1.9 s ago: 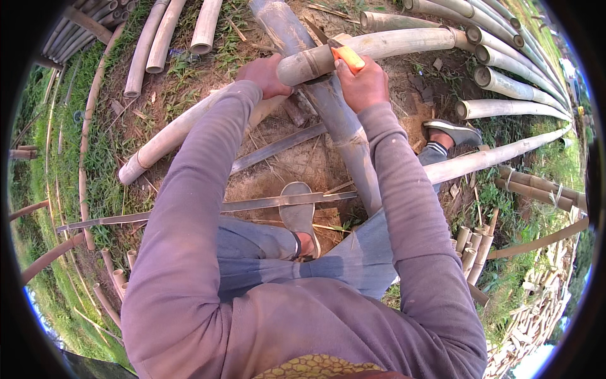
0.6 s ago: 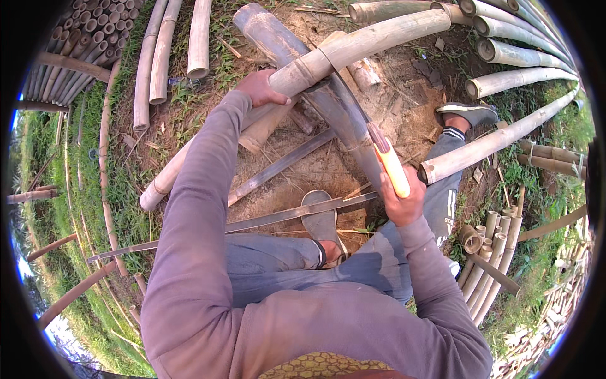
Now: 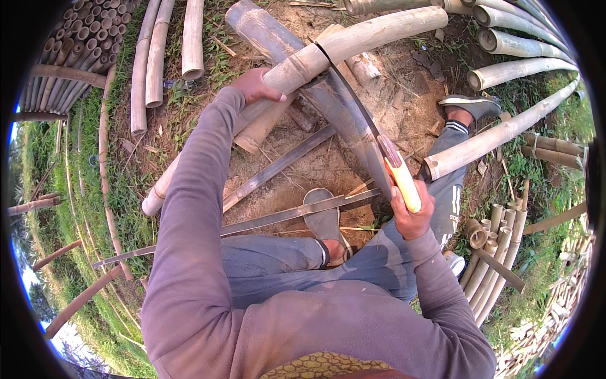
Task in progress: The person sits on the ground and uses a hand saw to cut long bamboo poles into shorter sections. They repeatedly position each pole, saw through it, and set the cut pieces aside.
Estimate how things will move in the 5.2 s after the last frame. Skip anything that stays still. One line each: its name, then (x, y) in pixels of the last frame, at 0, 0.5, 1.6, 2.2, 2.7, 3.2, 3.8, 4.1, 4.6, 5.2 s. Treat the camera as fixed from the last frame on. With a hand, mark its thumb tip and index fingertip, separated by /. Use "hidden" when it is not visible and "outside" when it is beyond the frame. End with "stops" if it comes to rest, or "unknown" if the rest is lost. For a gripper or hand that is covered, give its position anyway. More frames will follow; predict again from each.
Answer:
hand saw with orange handle: (379, 137) (398, 104) (417, 109) stops
medium-length pale bamboo section: (252, 110) (243, 114) (241, 82) (210, 58) hidden hidden (530, 340) (526, 318) (519, 244) (519, 244)
short pale bamboo offcut: (383, 30) (378, 42) (356, 22) hidden hidden hidden hidden hidden hidden hidden
short yellowish bamboo log: (273, 114) (273, 114) (273, 114) (273, 114) (273, 114) (273, 114) (273, 114) (273, 114) (273, 114) (284, 95)
left hand: (280, 100)/(281, 78) (280, 100)/(278, 80) (264, 99)/(256, 77) (231, 107)/(214, 74) unknown
right hand: (385, 174)/(394, 170) (390, 133)/(403, 128) (367, 74)/(395, 49) unknown

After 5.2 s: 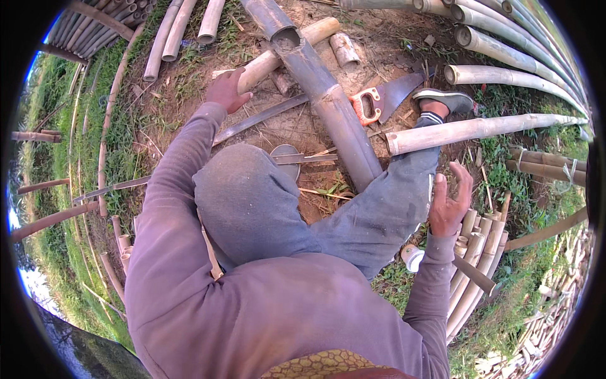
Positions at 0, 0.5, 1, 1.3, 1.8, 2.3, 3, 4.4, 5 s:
long pale bamboo pole: (502, 124) (502, 124) (502, 124) (502, 124) (502, 124) (520, 129) (513, 69) (293, 60) (261, 76)
dark notched bamboo log: (322, 90) (309, 75) (321, 86) (321, 83) (321, 89) stops
short yellowish bamboo log: (270, 59) (276, 56) (290, 65) (321, 56) (309, 58) (312, 47) stops
left hand: (248, 95)/(242, 69) (258, 88)/(249, 68) (271, 95)/(265, 72) (270, 100)/(265, 73) (251, 102)/(244, 77) (317, 90)/(323, 65) (269, 70)/(297, 31) (108, 134)/(123, 126) (138, 116)/(148, 115)
right hand: (441, 176)/(452, 164) (317, 118)/(344, 86) (329, 130)/(356, 96) (329, 138)/(358, 106) (421, 104)/(449, 100) (452, 127)/(447, 135) (455, 91)/(433, 85) (417, 51)/(413, 54) (299, 170)/(303, 145)

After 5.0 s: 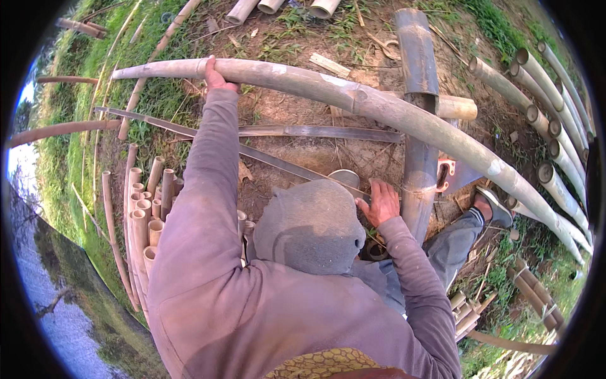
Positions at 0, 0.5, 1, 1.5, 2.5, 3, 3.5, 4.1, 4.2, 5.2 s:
hand saw with orange handle: (458, 174) (458, 174) (458, 174) (458, 174) (458, 174) (458, 174) (463, 180) (413, 209) (397, 201) (350, 254)
long pale bamboo pole: (383, 107) (325, 93) (325, 93) (325, 93) (384, 108) (447, 137) (426, 129) (419, 124) (413, 120) (410, 120)
thin bamboo measuring strip: (244, 150) (217, 134) (217, 93) (207, 79) (237, 65) (282, 69) (271, 68) (247, 67) (242, 67) (225, 72)
left hand: (210, 55)/(221, 58) (225, 130)/(219, 137) (217, 82)/(222, 82) (203, 66)/(207, 68) (322, 88)/(325, 72) (312, 85)/(317, 69) (314, 87)/(319, 70) (324, 82)/(327, 67) (326, 81)/(331, 66) (332, 76)/(336, 62)
right hand: (357, 201)/(372, 179) (374, 203)/(379, 194) (391, 186)/(393, 169) (359, 149)/(359, 131) (372, 105)/(373, 87) (436, 178)/(443, 179) (439, 166)/(442, 174) (367, 257)/(369, 254) (360, 255)/(361, 254) (344, 300)/(332, 310)

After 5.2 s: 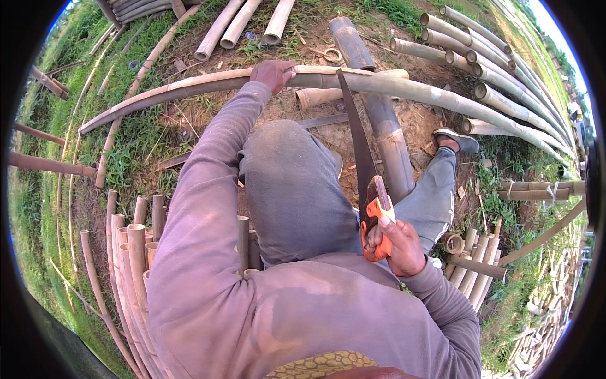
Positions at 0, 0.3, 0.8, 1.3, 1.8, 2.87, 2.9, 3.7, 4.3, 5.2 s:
hand saw with orange handle: (365, 171) (359, 172) (357, 175) (357, 176) (362, 181) (457, 139) (457, 136) (413, 121) (408, 119) (408, 120)
long pale bamboo pole: (360, 81) (363, 82) (360, 82) (363, 82) (367, 84) (375, 91) (379, 91) (395, 92) (389, 91) (389, 92)
thin bamboo measuring strip: (216, 76) (216, 77) (214, 79) (216, 78) (221, 78) (245, 105) stops
left hand: (294, 73)/(294, 64) (294, 74)/(294, 66) (294, 75)/(293, 66) (294, 74)/(294, 65) (296, 76)/(294, 65) (330, 102)/(325, 81) (340, 102)/(335, 81) (375, 95)/(357, 75) (392, 86)/(367, 86) (393, 87)/(367, 85)
right hand: (383, 216)/(376, 241) (372, 215)/(365, 240) (368, 218)/(360, 239) (367, 220)/(357, 237) (376, 223)/(367, 242) (430, 186)/(429, 184) (429, 180)/(431, 178) (405, 171)/(412, 158) (402, 170)/(408, 160) (405, 166)/(407, 162)

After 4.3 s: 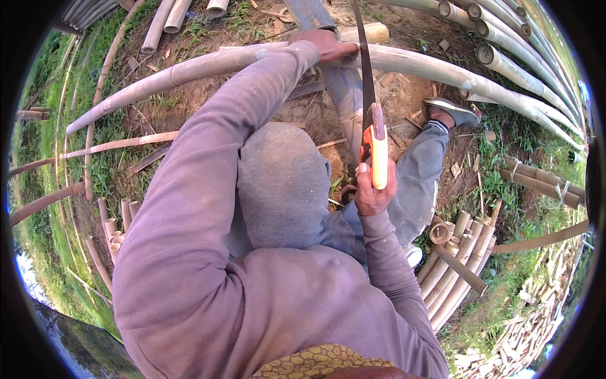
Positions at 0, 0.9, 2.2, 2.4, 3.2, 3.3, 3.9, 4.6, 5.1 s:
hand saw with orange handle: (371, 99) (373, 99) (371, 94) (372, 83) (373, 112) (372, 96) (372, 87) stops
left hand: (357, 49)/(328, 49) (359, 49)/(328, 48) (361, 52)/(331, 44) (340, 61)/(324, 40) (300, 76)/(295, 52) (299, 75)/(296, 49) (297, 73)/(302, 45) (298, 72)/(303, 42) (300, 77)/(302, 49)
right hand: (362, 166)/(371, 152) (367, 160)/(371, 154) (366, 155)/(371, 152) (365, 137)/(375, 132) (373, 169)/(391, 150) (373, 153)/(387, 136) (373, 140)/(386, 125) (373, 140)/(390, 124) (373, 145)/(389, 129)

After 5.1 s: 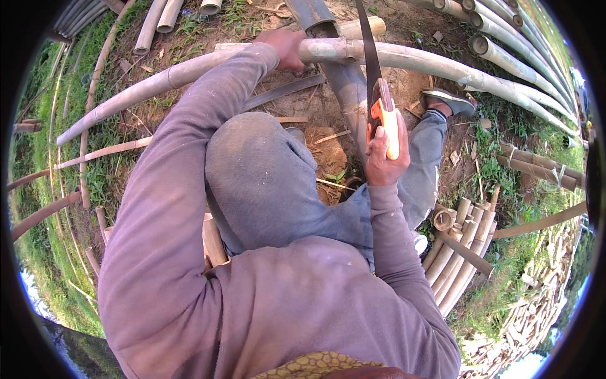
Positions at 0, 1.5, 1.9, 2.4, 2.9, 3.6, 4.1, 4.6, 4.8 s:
hand saw with orange handle: (376, 78) (377, 53) (377, 80) (372, 67) (384, 159) (379, 67) (380, 105) (381, 135) (377, 61)
left hand: (300, 70)/(301, 43) (300, 70)/(298, 47) (302, 71)/(303, 48) (285, 75)/(286, 51) (286, 79)/(286, 54) (289, 81)/(290, 56) (286, 78)/(287, 54) (286, 76)/(287, 52) (286, 73)/(288, 50)
right hand: (379, 135)/(393, 119) (381, 94)/(395, 79) (380, 125)/(395, 109) (372, 121)/(392, 103) (391, 214)/(398, 193) (390, 107)/(396, 96) (389, 158)/(399, 142) (387, 182)/(396, 164) (384, 101)/(394, 88)

